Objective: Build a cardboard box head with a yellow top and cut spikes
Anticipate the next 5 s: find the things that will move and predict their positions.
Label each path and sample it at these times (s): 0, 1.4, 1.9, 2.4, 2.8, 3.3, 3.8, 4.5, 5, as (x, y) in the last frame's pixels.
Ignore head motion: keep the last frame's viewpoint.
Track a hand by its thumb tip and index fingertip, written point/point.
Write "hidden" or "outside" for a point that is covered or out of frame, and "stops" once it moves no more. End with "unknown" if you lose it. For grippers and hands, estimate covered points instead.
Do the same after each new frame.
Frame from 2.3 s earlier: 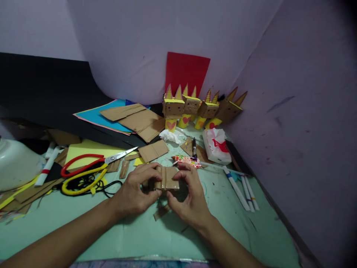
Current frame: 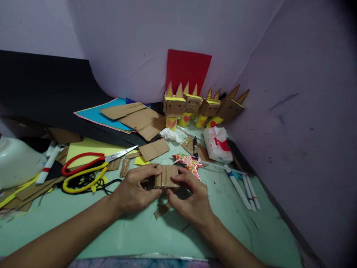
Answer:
small cardboard box: (167, 178) (167, 183) (165, 187) (170, 187) (171, 184) (168, 185) (166, 183) (166, 182) (162, 184)
left hand: (160, 187)/(163, 173) (155, 192)/(164, 177) (141, 201)/(160, 191) (145, 203)/(166, 194) (159, 197)/(160, 161) (161, 196)/(163, 171) (159, 196)/(160, 172) (166, 203)/(169, 173) (157, 196)/(164, 171)
right hand: (170, 191)/(172, 179) (171, 197)/(173, 188) (172, 206)/(172, 197) (173, 196)/(176, 163) (170, 193)/(175, 165) (166, 200)/(169, 168) (163, 205)/(174, 161) (163, 200)/(170, 170) (171, 218)/(168, 166)

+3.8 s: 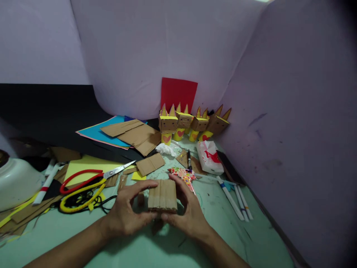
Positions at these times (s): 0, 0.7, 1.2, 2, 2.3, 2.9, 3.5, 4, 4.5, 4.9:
small cardboard box: (162, 197) (162, 196) (159, 197) (148, 185) (148, 185) (149, 185) (154, 189) (164, 196) (164, 197) (163, 199)
left hand: (155, 209)/(156, 186) (162, 216)/(165, 187) (154, 209)/(160, 185) (138, 190)/(149, 173) (137, 190)/(149, 170) (138, 190)/(151, 172) (149, 201)/(158, 178) (164, 214)/(163, 191) (162, 215)/(164, 189) (162, 219)/(162, 190)
right hand: (159, 219)/(170, 175) (160, 214)/(166, 183) (166, 228)/(164, 180) (180, 185)/(183, 178) (185, 180)/(188, 175) (190, 183)/(198, 178) (175, 196)/(175, 174) (164, 213)/(167, 180) (163, 213)/(170, 182) (159, 223)/(167, 178)

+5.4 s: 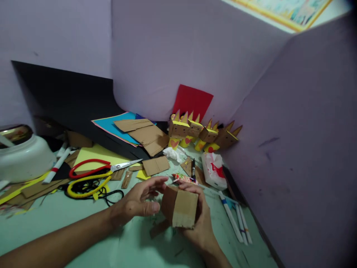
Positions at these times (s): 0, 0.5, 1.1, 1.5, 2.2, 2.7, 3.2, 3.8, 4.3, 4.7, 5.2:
small cardboard box: (180, 208) (168, 212) (167, 212) (169, 215) (199, 195) (207, 192) (198, 194) (163, 206) (163, 206) (186, 204) (178, 210)
narrow cardboard strip: (160, 229) (160, 229) (160, 229) (160, 229) (160, 229) (149, 243) hidden hidden hidden hidden hidden
left hand: (155, 208)/(166, 180) (161, 229)/(168, 201) (164, 231)/(167, 196) (162, 239)/(168, 197) (160, 205)/(163, 185) (153, 240)/(144, 255) (141, 200)/(142, 202) (155, 222)/(163, 182) (158, 216)/(163, 196) (147, 205)/(154, 162) (154, 196)/(158, 174)
right hand: (173, 216)/(185, 194) (164, 225)/(174, 206) (169, 219)/(167, 213) (170, 222)/(171, 216) (191, 202)/(206, 185) (194, 197)/(216, 184) (186, 202)/(206, 186) (160, 221)/(167, 190) (164, 223)/(165, 197) (196, 214)/(184, 185) (190, 204)/(168, 192)

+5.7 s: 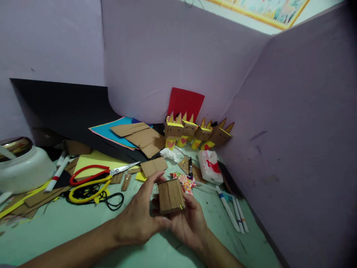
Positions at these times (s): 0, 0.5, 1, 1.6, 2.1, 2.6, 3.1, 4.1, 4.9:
small cardboard box: (171, 197) (165, 193) (170, 198) (169, 200) (169, 200) (170, 206) (156, 201) (170, 203) (170, 206)
left hand: (166, 220)/(164, 174) (162, 199)/(157, 167) (164, 207)/(167, 187) (163, 206)/(170, 201) (161, 207)/(170, 202) (152, 213)/(166, 189) (148, 200)/(154, 172) (165, 209)/(170, 204) (162, 217)/(168, 192)
right hand: (181, 193)/(164, 186) (175, 214)/(179, 177) (171, 209)/(171, 186) (168, 210)/(169, 191) (168, 211)/(172, 183) (166, 224)/(186, 176) (204, 210)/(206, 175) (176, 211)/(174, 205) (177, 219)/(174, 214)

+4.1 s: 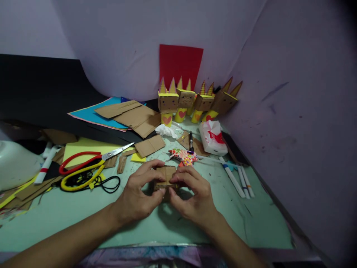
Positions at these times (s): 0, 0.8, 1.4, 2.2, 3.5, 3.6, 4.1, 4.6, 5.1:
small cardboard box: (166, 181) (166, 184) (160, 189) (160, 188) (156, 190) (155, 192) (151, 182) (157, 185) (159, 174)
left hand: (161, 188)/(166, 182) (159, 195)/(163, 170) (159, 179)/(155, 167) (156, 199)/(164, 168) (150, 199)/(167, 166) (147, 204)/(166, 167) (138, 188)/(155, 153) (143, 188)/(162, 160) (161, 188)/(160, 172)
right hand: (173, 188)/(170, 183) (174, 196)/(169, 192) (169, 177)/(168, 177) (162, 206)/(168, 164) (154, 229)/(167, 166) (154, 231)/(167, 166) (180, 193)/(177, 159) (165, 199)/(164, 151) (164, 186)/(164, 173)

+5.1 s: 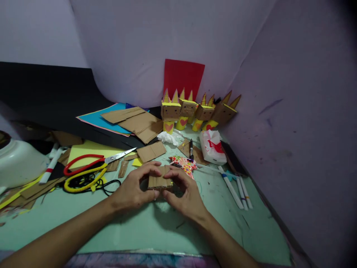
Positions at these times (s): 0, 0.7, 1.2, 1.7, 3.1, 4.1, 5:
small cardboard box: (160, 179) (160, 183) (160, 181) (160, 181) (184, 162) (182, 163) (180, 164)
left hand: (161, 194)/(161, 178) (158, 193)/(160, 183) (157, 190)/(159, 180) (157, 190)/(159, 181) (144, 177)/(152, 160) (147, 173)/(153, 158) (147, 171)/(154, 160)
right hand: (164, 192)/(164, 179) (167, 194)/(164, 183) (166, 191)/(163, 180) (167, 192)/(168, 185) (197, 164)/(195, 157) (198, 167)/(193, 157) (195, 168)/(194, 159)

